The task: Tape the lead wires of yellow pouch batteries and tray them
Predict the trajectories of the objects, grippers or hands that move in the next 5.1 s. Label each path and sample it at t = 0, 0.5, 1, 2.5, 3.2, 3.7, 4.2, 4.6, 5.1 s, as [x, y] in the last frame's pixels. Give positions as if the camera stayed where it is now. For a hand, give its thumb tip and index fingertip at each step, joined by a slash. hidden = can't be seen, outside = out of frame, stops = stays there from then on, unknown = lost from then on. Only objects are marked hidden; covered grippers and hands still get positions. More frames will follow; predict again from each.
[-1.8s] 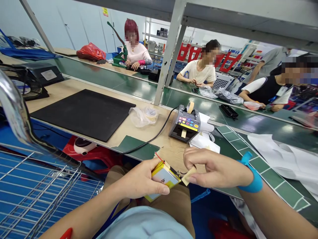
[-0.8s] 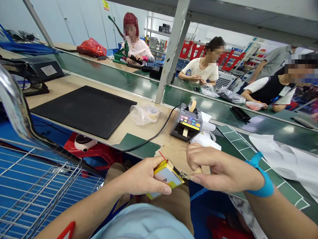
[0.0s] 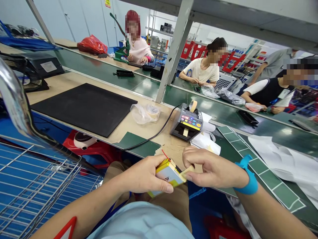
yellow pouch battery with lead wires: [166, 177] [167, 169] [166, 165] [167, 162] [167, 166] [172, 175] [172, 177] [171, 168] [172, 171]
strip of pale yellow tape: [187, 172] [181, 163] [181, 161] [180, 156] [176, 162] [183, 172] [184, 174] [184, 167] [185, 172]
left hand: [173, 192]/[173, 174] [172, 178]/[171, 164] [173, 172]/[171, 161] [171, 171]/[171, 156] [167, 167]/[172, 159] [171, 173]/[178, 168] [171, 174]/[179, 169] [173, 176]/[175, 163] [175, 183]/[175, 172]
right hand: [187, 175]/[197, 174] [187, 170]/[182, 157] [180, 169]/[179, 160] [191, 157]/[194, 142] [184, 165]/[180, 162] [187, 171]/[183, 172] [185, 174]/[182, 176] [191, 169]/[183, 166] [190, 172]/[180, 174]

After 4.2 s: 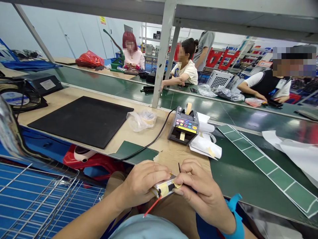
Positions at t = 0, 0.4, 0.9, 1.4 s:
yellow pouch battery with lead wires: [165, 189] [165, 178] [166, 182] [162, 187]
strip of pale yellow tape: [177, 185] [177, 177] [179, 183] hidden
left hand: [165, 185]/[172, 179] [168, 186]/[170, 172] [171, 195]/[171, 181] [174, 197]/[169, 179]
right hand: [178, 185]/[175, 187] [185, 178]/[175, 175] [184, 182]/[174, 185] [183, 191]/[171, 174]

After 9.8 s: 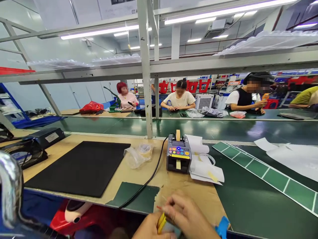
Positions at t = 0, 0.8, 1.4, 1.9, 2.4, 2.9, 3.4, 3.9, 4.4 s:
yellow pouch battery with lead wires: [168, 228] [158, 235] outside outside outside [159, 233] [161, 222] [163, 226] [162, 224]
strip of pale yellow tape: [178, 165] [178, 165] [172, 168] [157, 222] [159, 217] [159, 218] [164, 210] [164, 213] [163, 217]
right hand: [166, 203]/[168, 210] [169, 186]/[170, 190] [173, 169]/[177, 175] [163, 224]/[171, 225] [162, 221]/[168, 222] [165, 198]/[170, 182] [165, 212]/[164, 194] [162, 225]/[165, 222] [172, 213]/[171, 195]

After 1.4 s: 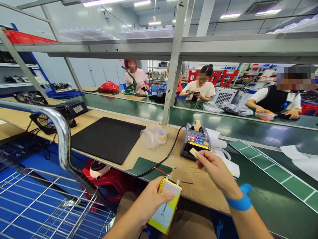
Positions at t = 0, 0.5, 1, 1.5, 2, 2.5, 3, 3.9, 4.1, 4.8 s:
yellow pouch battery with lead wires: [165, 205] [175, 217] [175, 213] [181, 201] [182, 193] [185, 197] [186, 195] [183, 205] [185, 205] [185, 199]
strip of pale yellow tape: [194, 153] [185, 192] [184, 189] [182, 190] [187, 185] [189, 187] [190, 189] [189, 203] [190, 202] [189, 196]
left hand: [177, 193]/[175, 188] [192, 219]/[187, 207] [188, 215]/[185, 203] [190, 207]/[191, 193] [192, 200]/[189, 197] [189, 201]/[191, 196] [193, 203]/[191, 199] [198, 212]/[192, 194] [197, 213]/[192, 195] [190, 207]/[192, 200]
right hand: [196, 153]/[197, 160] [190, 195]/[200, 197] [186, 193]/[194, 195] [196, 175]/[198, 163] [190, 187]/[185, 173] [188, 196]/[189, 194] [198, 189]/[200, 174] [194, 204]/[189, 204] [194, 204]/[191, 204] [200, 197]/[189, 195]

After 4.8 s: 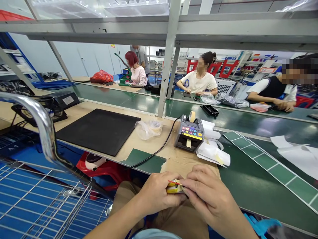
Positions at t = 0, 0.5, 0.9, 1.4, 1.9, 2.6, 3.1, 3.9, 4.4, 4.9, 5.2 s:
yellow pouch battery with lead wires: [175, 189] [173, 199] [162, 186] [161, 185] [167, 192] [169, 196] [168, 190] [169, 192] [168, 182] [171, 184] [170, 186]
strip of pale yellow tape: [178, 186] [167, 172] [161, 164] [161, 170] [168, 181] [170, 190] [168, 179] [171, 184] [166, 178] [169, 182] [169, 185]
strip of pale yellow tape: [189, 143] [189, 143] [189, 143] [191, 168] [188, 189] [189, 188] [190, 191] [188, 190] [184, 177] [185, 181] [186, 181]
left hand: [180, 195]/[182, 189] [192, 207]/[184, 198] [173, 174]/[169, 171] [170, 184]/[166, 176] [176, 199]/[173, 186] [175, 209]/[176, 195] [176, 198]/[175, 185] [176, 203]/[176, 192] [175, 188]/[175, 179] [178, 190]/[178, 182] [177, 191]/[178, 179]
right hand: [188, 186]/[178, 185] [186, 199]/[174, 195] [197, 148]/[192, 150] [193, 162]/[201, 170] [190, 193]/[203, 188] [186, 201]/[199, 187] [201, 193]/[209, 196] [190, 196]/[195, 191] [187, 186]/[182, 171] [184, 190]/[185, 182] [185, 192]/[180, 163]

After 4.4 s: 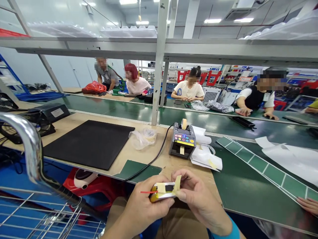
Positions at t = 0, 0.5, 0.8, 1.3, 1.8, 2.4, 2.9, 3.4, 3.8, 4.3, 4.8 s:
yellow pouch battery with lead wires: [163, 193] [166, 195] [165, 196] [164, 197] [164, 189] [169, 205] [169, 194] [167, 191] [171, 197] [172, 208] [175, 210]
strip of pale yellow tape: [161, 189] [164, 193] [165, 196] [165, 195] [160, 183] [168, 208] [166, 190] [165, 184] [167, 196] [169, 207] [170, 213]
strip of pale yellow tape: [177, 185] [179, 189] [179, 189] [181, 193] [174, 182] [180, 199] [181, 191] [181, 193] [181, 194] [185, 206] [187, 204]
left hand: [170, 198]/[170, 188] [173, 200]/[173, 191] [172, 202]/[172, 188] [170, 202]/[172, 190] [170, 195]/[168, 186] [177, 211]/[177, 193] [174, 200]/[174, 190] [176, 194]/[174, 190] [174, 204]/[177, 191] [180, 217]/[180, 204] [179, 217]/[181, 197]
right hand: [180, 195]/[176, 179] [178, 199]/[179, 190] [179, 201]/[174, 171] [175, 191]/[175, 194] [187, 185]/[180, 186] [180, 198]/[179, 201] [187, 189]/[178, 190] [183, 202]/[176, 194] [198, 185]/[192, 189] [188, 207]/[179, 207] [193, 206]/[190, 207]

